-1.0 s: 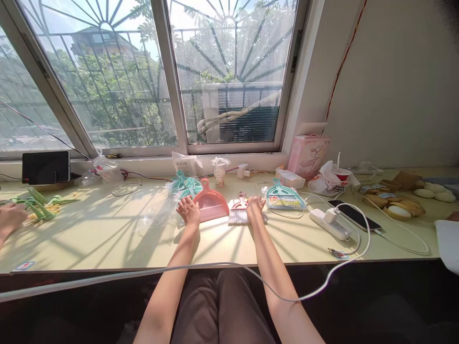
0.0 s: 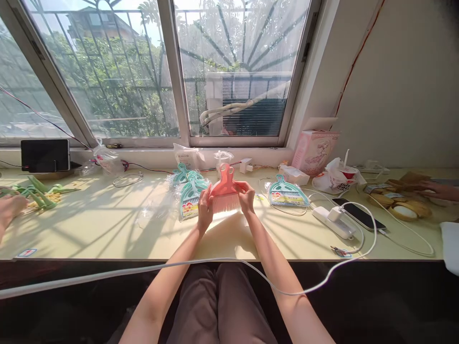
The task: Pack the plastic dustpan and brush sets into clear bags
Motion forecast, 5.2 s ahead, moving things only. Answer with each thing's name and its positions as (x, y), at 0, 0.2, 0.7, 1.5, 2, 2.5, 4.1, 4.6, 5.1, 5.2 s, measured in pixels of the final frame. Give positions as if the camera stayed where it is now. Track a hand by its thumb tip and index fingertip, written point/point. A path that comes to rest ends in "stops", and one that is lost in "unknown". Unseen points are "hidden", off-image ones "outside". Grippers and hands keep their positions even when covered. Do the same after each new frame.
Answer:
pink dustpan: (224, 195) (226, 196) (228, 201) (230, 201) (230, 200) (214, 190) hidden (210, 183) stops
pink hand brush: (226, 191) (226, 191) (228, 194) (231, 194) (229, 194) (212, 187) hidden (209, 181) stops
left hand: (212, 196)/(213, 185) (218, 196)/(216, 186) (220, 197)/(221, 189) (223, 201)/(224, 191) (221, 197)/(219, 189) (206, 191)/(202, 189) unknown
right hand: (232, 184)/(233, 185) (230, 185)/(233, 186) (229, 188)/(231, 187) (229, 187)/(230, 187) (240, 180)/(236, 179) (243, 201)/(241, 203) (227, 194)/(223, 191) (222, 200)/(216, 197) (229, 189)/(230, 186) (229, 187)/(235, 184)

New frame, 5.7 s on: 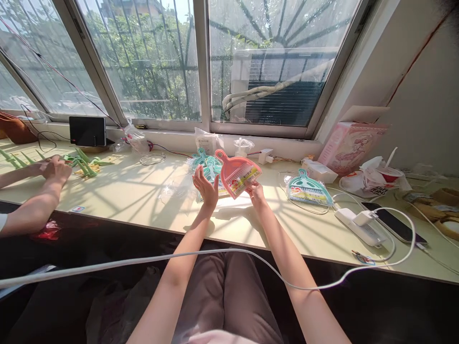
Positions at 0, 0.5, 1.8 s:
pink dustpan: (237, 173) (246, 170) (234, 182)
pink hand brush: (235, 171) (245, 167) (232, 180)
clear plastic bag: (176, 188) (182, 152) (205, 167)
left hand: (218, 174)/(203, 164) (184, 170)/(191, 163) (201, 175)/(204, 174)

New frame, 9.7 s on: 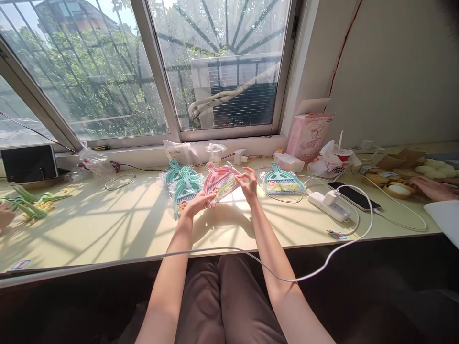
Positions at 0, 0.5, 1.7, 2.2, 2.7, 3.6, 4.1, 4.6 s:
pink dustpan: (220, 182) (223, 176) (223, 173) (201, 209) (195, 204) (196, 189) stops
pink hand brush: (219, 179) (222, 173) (224, 170) (199, 206) (193, 201) (194, 185) stops
colorful label card: (224, 189) (224, 184) (221, 183) (209, 219) (199, 212) (199, 199) (197, 196) (196, 196)
clear plastic bag: (220, 183) (223, 177) (223, 175) (202, 211) (196, 207) (197, 192) stops
left hand: (217, 196)/(217, 190) (217, 190)/(209, 176) (190, 209)/(193, 210) unknown
right hand: (234, 176)/(236, 180) (237, 177)/(238, 177) (234, 186)/(233, 183) (215, 205)/(213, 202) (209, 203)/(209, 199) (211, 192)/(211, 189) stops

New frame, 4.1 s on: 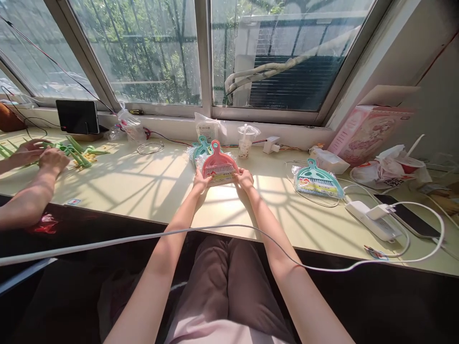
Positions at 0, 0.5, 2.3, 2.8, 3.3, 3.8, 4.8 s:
pink dustpan: (219, 166) (222, 166) (219, 174) (219, 174) (220, 174) (229, 186) (229, 186)
pink hand brush: (218, 163) (226, 163) (224, 167) (224, 168) (226, 168) (238, 178) (238, 178)
colorful label card: (221, 176) (224, 176) (217, 181) (217, 182) (217, 182) (237, 194) (237, 194)
clear plastic bag: (219, 169) (221, 169) (216, 178) (216, 177) (217, 178) (227, 190) (227, 190)
teal dustpan: (318, 181) (318, 181) (321, 177) (318, 172) (296, 152) (248, 152) (244, 158)
teal hand brush: (318, 178) (318, 178) (320, 173) (318, 170) (295, 149) (248, 149) (243, 156)
colorful label card: (318, 188) (318, 188) (321, 185) (319, 180) (297, 163) (249, 164) (250, 170)
clear plastic bag: (318, 183) (318, 183) (320, 178) (318, 174) (295, 153) (247, 154) (242, 160)
left hand: (215, 176)/(199, 165) (212, 176)/(198, 165) (233, 168)/(237, 169) (235, 169)/(239, 171) (234, 162)/(240, 166) (239, 161)/(239, 152) (198, 152)/(204, 146)
right hand: (231, 173)/(233, 169) (234, 172)/(235, 168) (342, 175)/(344, 179) (344, 169)/(340, 167) (321, 150)/(315, 143) (256, 167)/(257, 162) (256, 166)/(259, 163)

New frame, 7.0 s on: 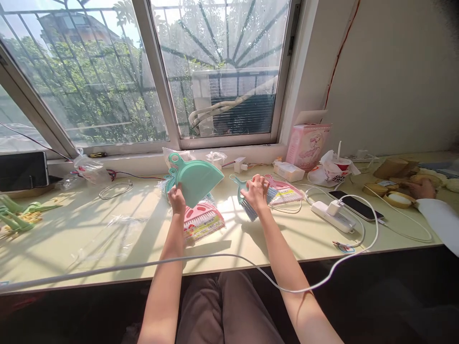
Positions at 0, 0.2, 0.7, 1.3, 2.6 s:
teal dustpan: (196, 179) (206, 193) (214, 205) (200, 189) (225, 203)
teal hand brush: (245, 199) (245, 208) (246, 211) (246, 200) (225, 195)
left hand: (179, 182)/(183, 189) (191, 188)/(190, 192) (204, 193)/(198, 200) (181, 186)/(183, 182) (220, 192)/(221, 193)
right hand: (242, 189)/(244, 190) (242, 201)/(246, 201) (246, 196)/(250, 200) (244, 187)/(248, 186) (230, 188)/(230, 187)

